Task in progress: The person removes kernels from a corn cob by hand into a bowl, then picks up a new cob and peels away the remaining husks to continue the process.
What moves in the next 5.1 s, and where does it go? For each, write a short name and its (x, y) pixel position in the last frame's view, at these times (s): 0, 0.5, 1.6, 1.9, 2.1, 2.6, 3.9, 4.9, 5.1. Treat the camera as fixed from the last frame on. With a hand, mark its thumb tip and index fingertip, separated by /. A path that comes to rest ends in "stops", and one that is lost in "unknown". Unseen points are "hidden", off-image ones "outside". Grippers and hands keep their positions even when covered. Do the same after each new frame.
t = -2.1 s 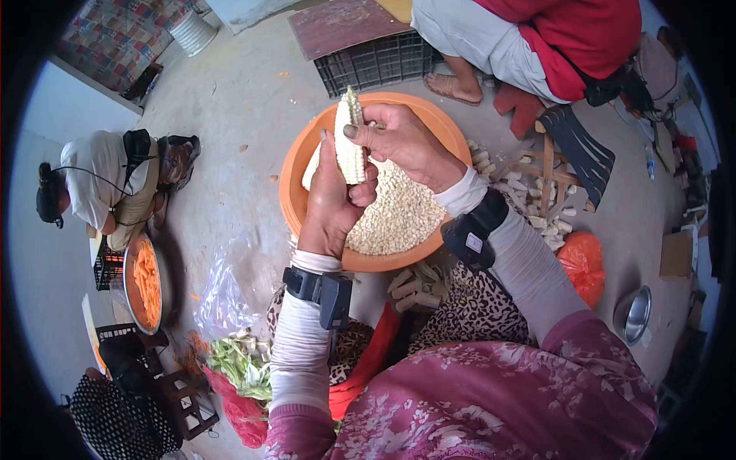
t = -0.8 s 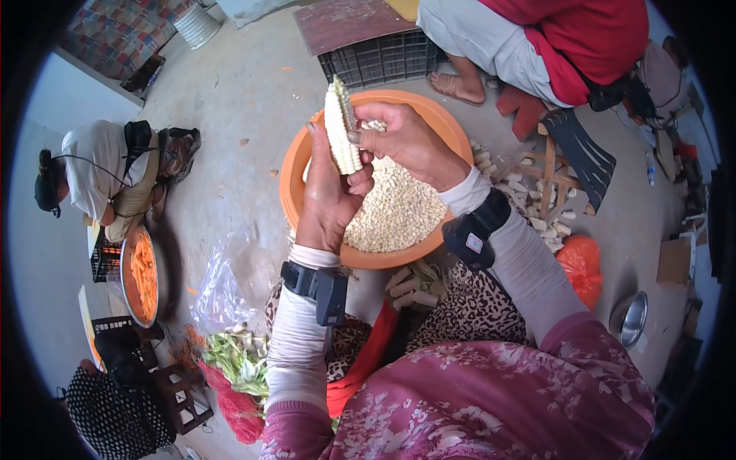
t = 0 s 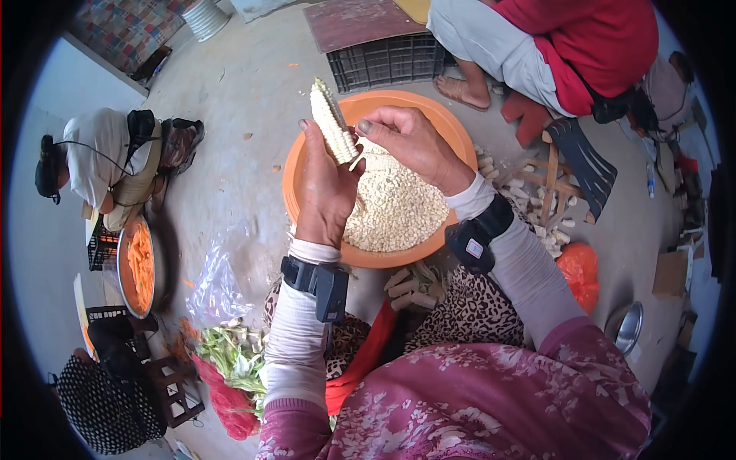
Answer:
white corn cob with green tip: (332, 123) (338, 129) (333, 142) (324, 142) (325, 144) (324, 144) (319, 141) (329, 143) (335, 141)
left hand: (301, 125)/(344, 125) (311, 127)/(349, 119) (297, 123)/(340, 126) (289, 124)/(328, 124) (289, 126)/(327, 126) (291, 124)/(324, 124) (286, 119)/(327, 129) (295, 117)/(332, 124) (302, 115)/(338, 121)
right hand: (361, 128)/(357, 129) (351, 130)/(353, 131) (356, 128)/(346, 148) (338, 144)/(338, 155) (341, 141)/(342, 150) (341, 146)/(346, 162) (340, 160)/(345, 180) (345, 145)/(350, 168) (344, 136)/(347, 165)

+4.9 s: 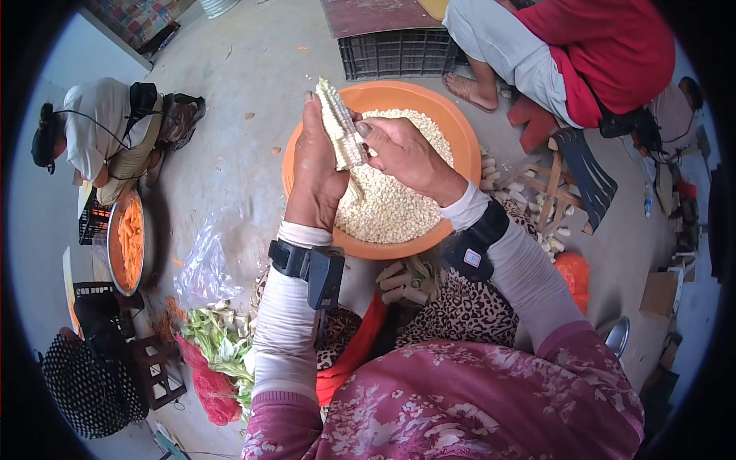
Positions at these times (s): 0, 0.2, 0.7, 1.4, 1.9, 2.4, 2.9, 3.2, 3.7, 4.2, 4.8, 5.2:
white corn cob with green tip: (340, 125) (347, 124) (349, 125) (357, 125) (355, 126) (349, 125) (349, 125) (348, 125) (357, 126) (370, 130) (367, 131) (380, 137)
left hand: (308, 95)/(345, 106) (315, 94)/(352, 104) (322, 93)/(357, 110) (335, 93)/(366, 105) (333, 95)/(363, 107) (322, 95)/(353, 100) (323, 96)/(355, 104) (318, 96)/(353, 103) (327, 95)/(362, 109) (342, 99)/(376, 110) (336, 99)/(369, 107) (355, 101)/(383, 117)
right hand: (359, 127)/(360, 153) (359, 118)/(358, 150) (354, 128)/(364, 153) (361, 114)/(366, 142) (358, 121)/(362, 145) (355, 123)/(354, 142) (359, 133)/(357, 137) (371, 128)/(363, 121) (376, 114)/(377, 111) (367, 111)/(368, 126) (383, 100)/(363, 116) (384, 94)/(369, 118)

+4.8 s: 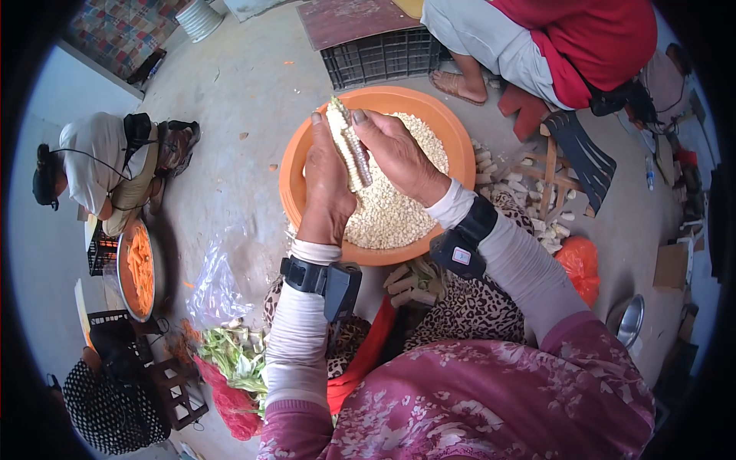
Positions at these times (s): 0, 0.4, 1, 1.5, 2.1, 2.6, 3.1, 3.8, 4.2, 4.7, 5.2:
white corn cob with green tip: (348, 144) (362, 149) (367, 150) (362, 148) (365, 148) (313, 141) (323, 126) (327, 128) (331, 125) (337, 124) (332, 125)
left hand: (315, 116)/(350, 119) (333, 116)/(364, 128) (340, 116)/(370, 122) (331, 117)/(368, 122) (335, 114)/(371, 118) (272, 125)/(310, 125) (282, 119)/(316, 119) (335, 107)/(341, 141) (339, 119)/(350, 141) (340, 118)/(350, 143) (325, 110)/(340, 132)
right hand: (358, 113)/(342, 130) (360, 106)/(349, 131) (366, 101)/(350, 124) (370, 98)/(345, 115) (371, 97)/(349, 116) (352, 116)/(344, 116) (342, 159)/(335, 136) (347, 154)/(354, 123) (353, 147)/(369, 127) (355, 147)/(365, 127) (350, 153)/(364, 134)

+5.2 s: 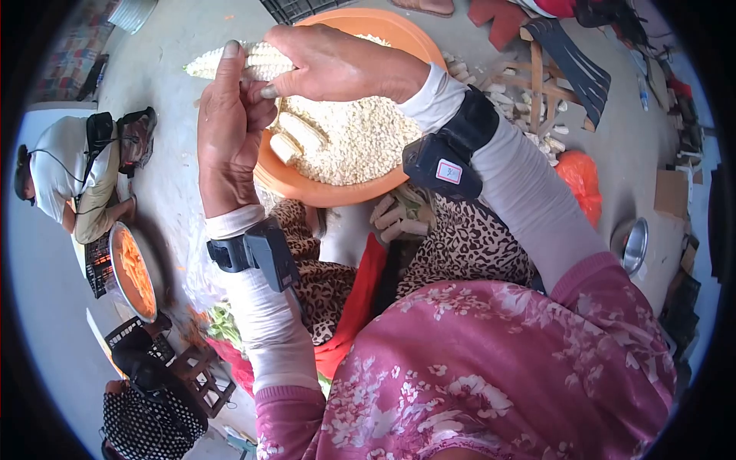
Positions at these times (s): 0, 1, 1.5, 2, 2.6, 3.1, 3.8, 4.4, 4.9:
left hand: (230, 47)/(256, 66) (267, 48)/(274, 71) (247, 56)/(262, 67) (266, 44)/(283, 58) (256, 55)/(270, 67) (224, 53)/(240, 71) (196, 60)/(221, 74) (201, 59)/(219, 70) (210, 55)/(224, 65)
right hand: (273, 86)/(290, 60) (287, 89)/(289, 59) (287, 80)/(277, 48) (283, 82)/(268, 48) (286, 78)/(275, 50) (283, 86)/(277, 47) (281, 83)/(275, 53) (282, 85)/(277, 58) (279, 87)/(269, 61)

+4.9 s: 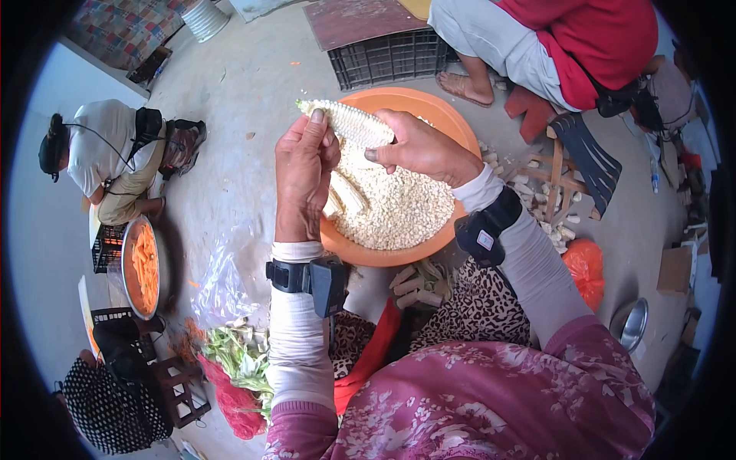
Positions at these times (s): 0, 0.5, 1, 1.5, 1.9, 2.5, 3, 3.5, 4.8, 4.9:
left hand: (318, 111)/(326, 123) (330, 123)/(339, 111) (306, 105)/(322, 127) (315, 110)/(323, 136) (318, 116)/(323, 135) (322, 110)/(324, 132) (323, 114)/(327, 127) (333, 114)/(334, 128) (332, 109)/(343, 133) (336, 112)/(344, 135)
right hand: (366, 156)/(357, 130) (373, 143)/(365, 118) (374, 145)/(367, 117) (377, 148)/(370, 121) (376, 148)/(372, 123) (372, 154)/(366, 127) stops

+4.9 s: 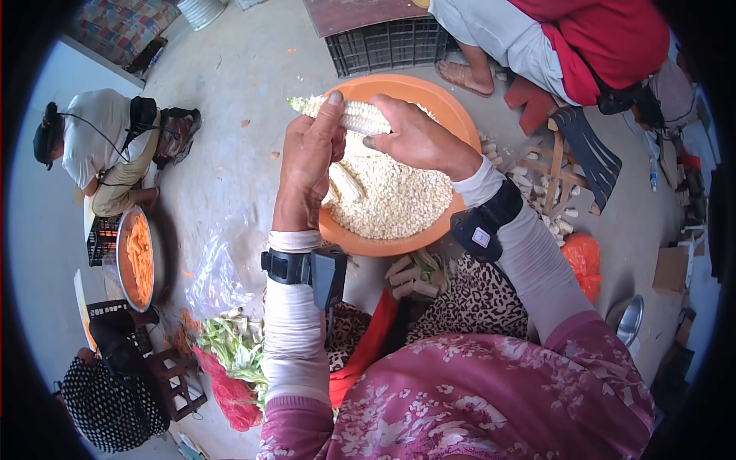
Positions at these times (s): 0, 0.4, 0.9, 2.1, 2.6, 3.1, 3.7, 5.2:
white corn cob with green tip: (343, 115) (349, 110) (347, 112) (349, 101) (347, 114) (327, 138) (331, 131) (340, 138)
left hand: (334, 96)/(341, 120) (340, 102)/(346, 126) (349, 99)/(344, 128) (344, 108)/(354, 113) (334, 102)/(343, 110) (288, 94)/(322, 106) (306, 88)/(331, 108) (296, 95)/(330, 108)
right hand: (372, 139)/(363, 110) (375, 138)/(368, 111) (372, 139)/(362, 108) (373, 129)/(361, 101) (372, 138)/(367, 113) (334, 152)/(335, 164) (341, 171)/(335, 160) (349, 164)/(348, 142)

